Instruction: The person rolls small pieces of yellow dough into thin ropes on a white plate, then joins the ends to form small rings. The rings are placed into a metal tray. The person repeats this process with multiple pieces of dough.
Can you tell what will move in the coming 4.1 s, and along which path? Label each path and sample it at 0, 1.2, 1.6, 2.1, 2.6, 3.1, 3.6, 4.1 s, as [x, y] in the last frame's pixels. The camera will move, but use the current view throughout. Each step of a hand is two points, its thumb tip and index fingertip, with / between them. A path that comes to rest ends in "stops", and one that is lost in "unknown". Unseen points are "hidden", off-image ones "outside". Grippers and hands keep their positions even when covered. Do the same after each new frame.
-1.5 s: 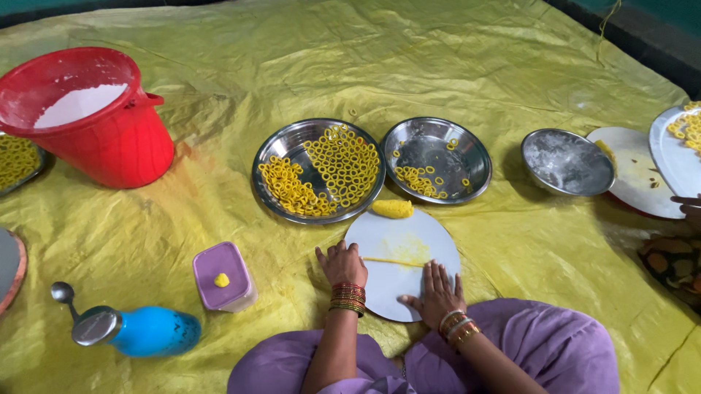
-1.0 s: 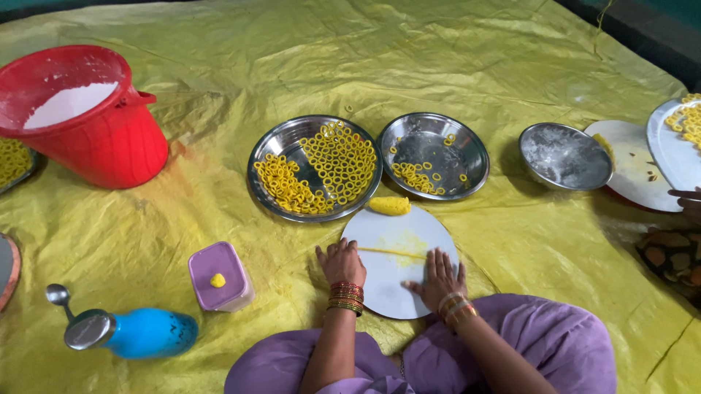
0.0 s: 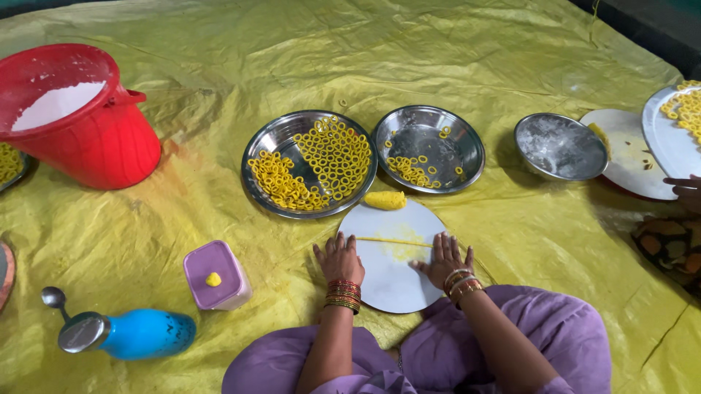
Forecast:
thin yellow dough rope: [395, 241] [402, 254] [402, 245] [398, 241] [400, 246] [404, 259] [402, 261] [394, 257]
left hand: [356, 258]/[350, 237] [358, 258]/[353, 237] [358, 258]/[352, 237] [359, 260]/[352, 238] [359, 261]/[353, 240] [355, 259]/[355, 235] [350, 257]/[353, 250] [340, 256]/[342, 252]
right hand: [411, 261]/[438, 234] [419, 287]/[447, 256] [427, 259]/[455, 235] [414, 264]/[440, 236] [414, 270]/[441, 243] [426, 295]/[444, 271] [448, 288]/[462, 278] [405, 278]/[430, 249]

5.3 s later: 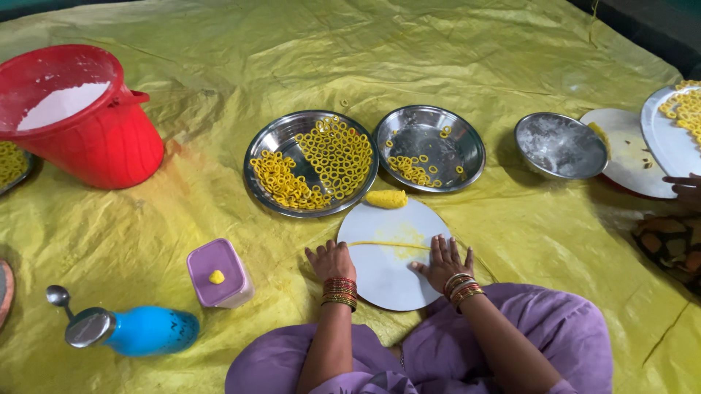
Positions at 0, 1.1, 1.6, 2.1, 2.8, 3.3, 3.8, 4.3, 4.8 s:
thin yellow dough rope: [392, 244] [385, 239] [387, 244] [391, 246] [393, 265] [399, 260] [404, 260] [408, 270] [397, 282]
left hand: [342, 253]/[340, 250] [342, 255]/[342, 248] [342, 256]/[344, 248] [362, 259]/[364, 255] [373, 245]/[372, 238] [395, 251]/[389, 233] [395, 256]/[406, 241] [376, 252]/[370, 234] [377, 250]/[369, 237]
right hand: [411, 263]/[435, 237] [390, 264]/[415, 232] [409, 268]/[420, 247] [401, 270]/[401, 247] [393, 269]/[391, 256] [400, 263]/[392, 259] [401, 263]/[393, 261] [407, 259]/[395, 257] [399, 270]/[397, 267]

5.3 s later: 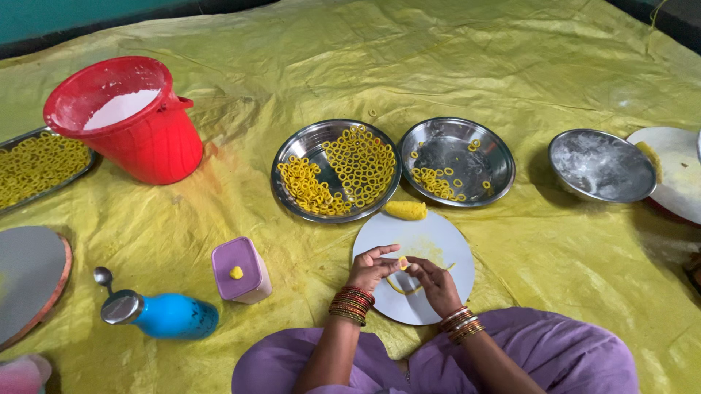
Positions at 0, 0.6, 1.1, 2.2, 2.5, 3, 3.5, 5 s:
thin yellow dough rope: [416, 290] [416, 290] [412, 289] [411, 268] [414, 266] [412, 270] [411, 285] [419, 284]
small yellow dough ring: [403, 264] [413, 256] [465, 140] stops
small yellow dough ring: hidden hidden hidden hidden hidden hidden [390, 259] [459, 178]
left hand: [399, 265]/[399, 249] [396, 256]/[392, 244] [385, 272]/[388, 276] [411, 261]/[410, 246] [409, 266]/[416, 249] [406, 269]/[418, 251] [393, 264]/[387, 245] [387, 268]/[399, 262]
right hand: [414, 268]/[409, 259] [428, 259]/[420, 258] [421, 261]/[419, 245] [418, 276]/[409, 272] [419, 274]/[410, 272] [419, 275]/[410, 274] [416, 278]/[412, 262] [466, 201]/[463, 192]

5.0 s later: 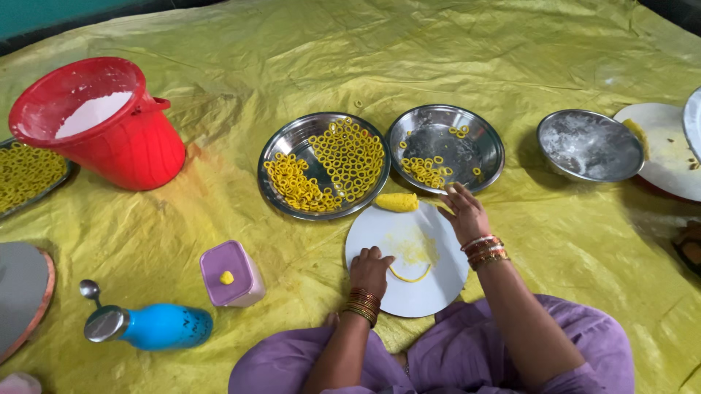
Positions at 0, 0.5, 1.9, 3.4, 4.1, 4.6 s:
left hand: [381, 266]/[393, 259] [403, 264]/[399, 261] [396, 265]/[414, 252] [398, 264]/[398, 242] [397, 261]/[400, 255] [400, 267]/[402, 254]
right hand: [457, 193]/[454, 184] [413, 281]/[411, 270] [417, 263]/[407, 266] [410, 263]/[400, 258] [414, 260]/[408, 259] [414, 265]/[406, 263]

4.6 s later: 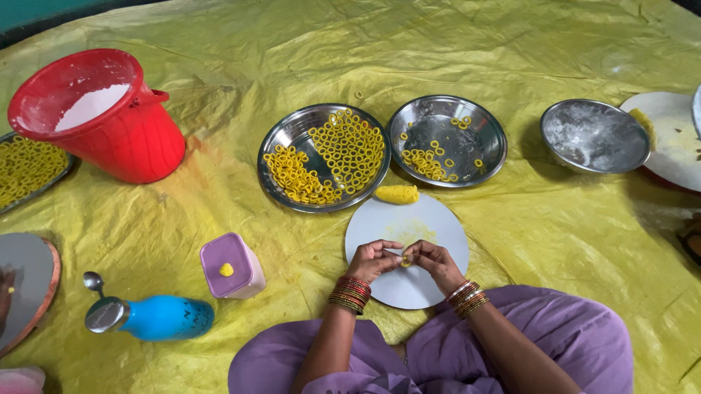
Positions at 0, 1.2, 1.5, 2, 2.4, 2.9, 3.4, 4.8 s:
left hand: [399, 259]/[401, 247] [397, 259]/[400, 246] [399, 263]/[400, 244] [396, 258]/[392, 240] [390, 256]/[390, 243] [395, 266]/[390, 255] [394, 257]/[395, 245] [396, 257]/[393, 241]

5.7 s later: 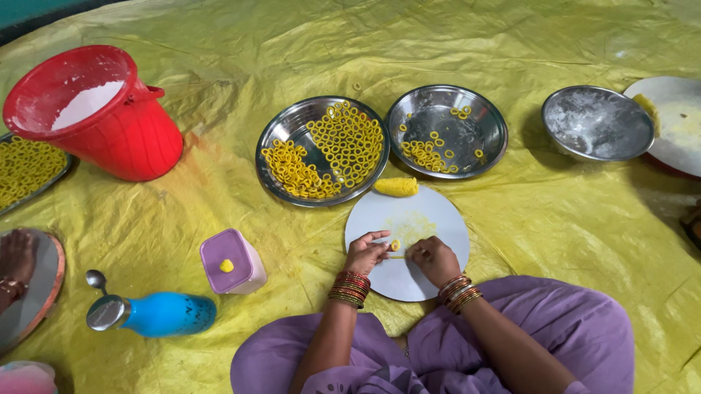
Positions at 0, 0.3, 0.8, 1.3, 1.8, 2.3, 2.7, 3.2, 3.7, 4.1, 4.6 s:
thin yellow dough rope: [400, 257] [400, 257] [400, 257] [410, 257] [410, 246] [410, 245] [412, 246] [416, 251] hidden hidden hidden
small yellow dough ring: [394, 245] [399, 248] [402, 243] [453, 151] [441, 140] stops
left hand: [388, 244]/[389, 235] [387, 247]/[388, 235] [387, 249]/[386, 241] [399, 258]/[398, 258] [401, 247]/[402, 241] [404, 246]/[403, 235] [409, 250]/[409, 228] [403, 252]/[424, 238] [397, 245]/[392, 217] [398, 244]/[392, 223] [391, 241]/[390, 222]
right hand: [414, 255]/[412, 251] [413, 256]/[408, 247] [409, 247]/[404, 238] [450, 167]/[452, 149] [422, 253]/[418, 242] [419, 253]/[412, 253] [421, 251]/[414, 254] [425, 250]/[419, 255] [432, 241]/[423, 245] [419, 255]/[414, 247] [420, 252]/[414, 245]

